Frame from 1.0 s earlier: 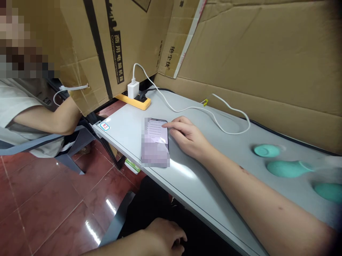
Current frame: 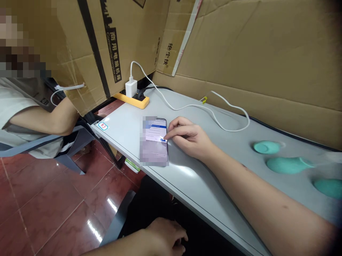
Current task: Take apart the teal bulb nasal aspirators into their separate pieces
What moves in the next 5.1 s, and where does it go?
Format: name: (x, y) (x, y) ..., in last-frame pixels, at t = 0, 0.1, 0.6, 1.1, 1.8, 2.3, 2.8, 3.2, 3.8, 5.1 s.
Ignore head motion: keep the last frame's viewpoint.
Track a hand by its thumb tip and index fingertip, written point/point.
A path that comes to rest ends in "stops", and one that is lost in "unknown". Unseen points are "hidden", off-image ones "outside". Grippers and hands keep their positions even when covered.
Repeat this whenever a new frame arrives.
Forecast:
smartphone: (154, 141) (154, 141) (154, 141) (148, 139) (146, 136) (144, 130) stops
small teal aspirator bulb: (266, 147) (266, 147) (266, 147) (266, 147) (266, 147) (266, 147) (266, 147) (266, 147) (266, 147) (245, 134)
left hand: (184, 254)/(187, 242) (185, 254)/(187, 241) (185, 254)/(187, 242) (184, 254)/(187, 242) (185, 254)/(187, 241) (184, 255)/(186, 242) (185, 254)/(188, 241) (182, 247)/(186, 240) outside (256, 134)/(257, 121)
right hand: (173, 134)/(163, 139) (172, 135)/(163, 141) (170, 135)/(169, 124) (163, 137)/(160, 121) (147, 160)/(154, 118) (145, 154)/(149, 125) (159, 142)/(169, 146) (203, 189)/(203, 190) unknown

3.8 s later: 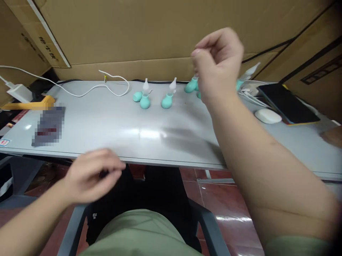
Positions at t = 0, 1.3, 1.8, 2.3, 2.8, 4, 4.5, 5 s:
smartphone: (49, 126) (49, 126) (49, 126) (49, 126) (49, 126) (34, 123) (32, 127) (32, 127)
small teal aspirator bulb: (138, 97) (127, 94) (124, 88) (125, 100) (123, 100) (122, 111) (127, 102) (121, 103)
small white nozzle tip: hidden (126, 74) (137, 67) (137, 90) (137, 92) (137, 95) (139, 91) (135, 96)
clear plastic connector chamber: hidden (126, 82) (130, 76) (130, 95) (129, 97) (129, 103) (128, 101) (127, 100)
left hand: (115, 168)/(122, 165) (125, 91)/(127, 83) (129, 88)/(133, 80) (134, 99)/(136, 105) (133, 100)/(135, 107) (48, 122)/(27, 111) (136, 110)/(137, 103) (129, 110)/(131, 111)
right hand: (192, 50)/(198, 53) (176, 84)/(188, 58) (126, 82)/(142, 66) (120, 91)/(131, 93) (121, 92)/(131, 94) (123, 98)/(129, 100) (126, 92)/(130, 94) (123, 96)/(127, 96)

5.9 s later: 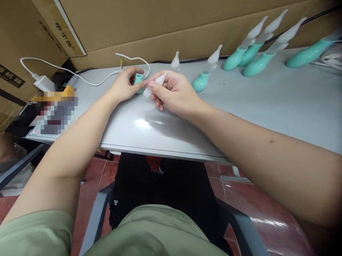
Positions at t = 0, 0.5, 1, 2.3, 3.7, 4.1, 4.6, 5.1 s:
small white nozzle tip: (159, 80) (160, 79) (147, 90) (137, 115) stops
clear plastic connector chamber: (148, 92) (149, 90) (143, 91) (138, 92) (142, 94) (142, 95) (142, 94) (135, 92)
left hand: (148, 83)/(144, 73) (154, 99)/(155, 83) (147, 98)/(150, 89) (142, 93)/(143, 85) (146, 94)/(145, 86) (146, 94)/(145, 87) (146, 94)/(145, 87) (140, 93)/(139, 87)
right hand: (143, 84)/(148, 86) (145, 82)/(148, 84) (145, 82)/(139, 90) (141, 96)/(147, 91) (144, 90)/(148, 96) (145, 90)/(149, 95) (141, 93)/(147, 94) (147, 88)/(151, 92)

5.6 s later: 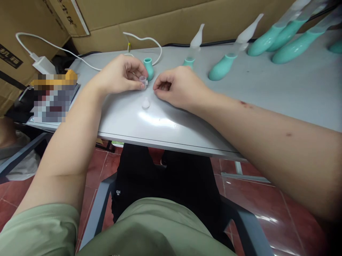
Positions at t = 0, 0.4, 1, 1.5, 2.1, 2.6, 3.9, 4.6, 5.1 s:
small white nozzle tip: (146, 103) (146, 103) (150, 83) (156, 72) (158, 68) (158, 66) (140, 77) (140, 96) (141, 96)
white nozzle tip: (197, 38) (197, 38) (197, 38) (197, 38) (197, 38) (197, 38) (197, 38) (197, 38) (206, 31)
clear plastic connector chamber: (192, 53) (192, 53) (192, 53) (192, 53) (192, 53) (192, 53) (192, 53) (192, 53) (198, 48)
left hand: (147, 89)/(147, 80) (146, 69)/(141, 63) (151, 88)/(146, 83) (161, 78)/(158, 71) (167, 77)/(154, 74) (165, 73)/(155, 73) (147, 81)/(142, 77) (140, 103)/(141, 97) (159, 62)/(149, 64)
right hand: (158, 91)/(155, 93) (165, 85)/(157, 87) (160, 81)/(155, 79) (153, 76)/(156, 69) (155, 69)/(162, 69) (153, 72)/(163, 65) (161, 89)/(158, 83) (160, 101)/(153, 99) (191, 54)/(192, 52)

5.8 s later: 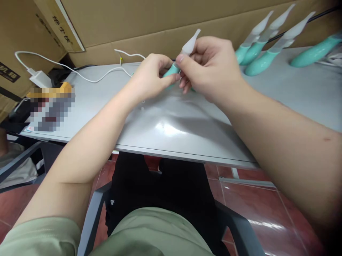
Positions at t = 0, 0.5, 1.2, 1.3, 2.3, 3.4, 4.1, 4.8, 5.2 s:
teal aspirator bulb: (172, 72) (173, 77) (168, 71) (169, 73) hidden (166, 86) stops
white nozzle tip: (190, 44) (195, 43) (208, 31) (207, 31) (187, 58) (185, 78) (164, 112) stops
clear plastic connector chamber: (181, 60) (182, 63) (186, 59) (186, 61) (176, 75) (164, 76) (166, 79) (166, 83) (168, 82)
right hand: (176, 61)/(180, 64) (183, 52)/(182, 64) (194, 40)/(190, 55) (192, 42)/(190, 56) (172, 66)/(179, 66) (169, 93)/(174, 86) (165, 86)/(179, 79) (165, 89)/(174, 82) (170, 90)/(176, 83)

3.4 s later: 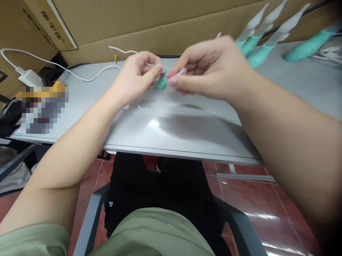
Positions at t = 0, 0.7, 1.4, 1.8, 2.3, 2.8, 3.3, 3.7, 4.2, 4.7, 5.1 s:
white nozzle tip: (181, 73) (160, 110) (160, 110) (160, 110) (160, 110) (160, 110) (160, 110) (160, 110) (160, 110) (160, 108) (164, 70)
clear plastic connector chamber: (160, 72) (161, 74) (162, 79) (164, 78) (163, 79) (162, 79) (161, 87) (160, 94) stops
left hand: (163, 67)/(161, 72) (168, 74)/(161, 73) (172, 76)/(163, 74) (172, 75)/(165, 74) (169, 77)/(165, 74) (170, 78)/(163, 76) (166, 89)/(162, 87) (161, 99)/(163, 91) (157, 90)/(168, 89) (159, 107)/(160, 107) (175, 68)/(158, 73)
right hand: (165, 89)/(170, 82) (160, 82)/(175, 74) (161, 85)/(170, 78) (165, 86)/(172, 79) (167, 76)/(173, 81) (168, 73)/(174, 77) (176, 96)/(173, 96) (176, 101)/(170, 97) (180, 91)/(170, 90) (179, 87)/(170, 88) (162, 77)/(171, 67)

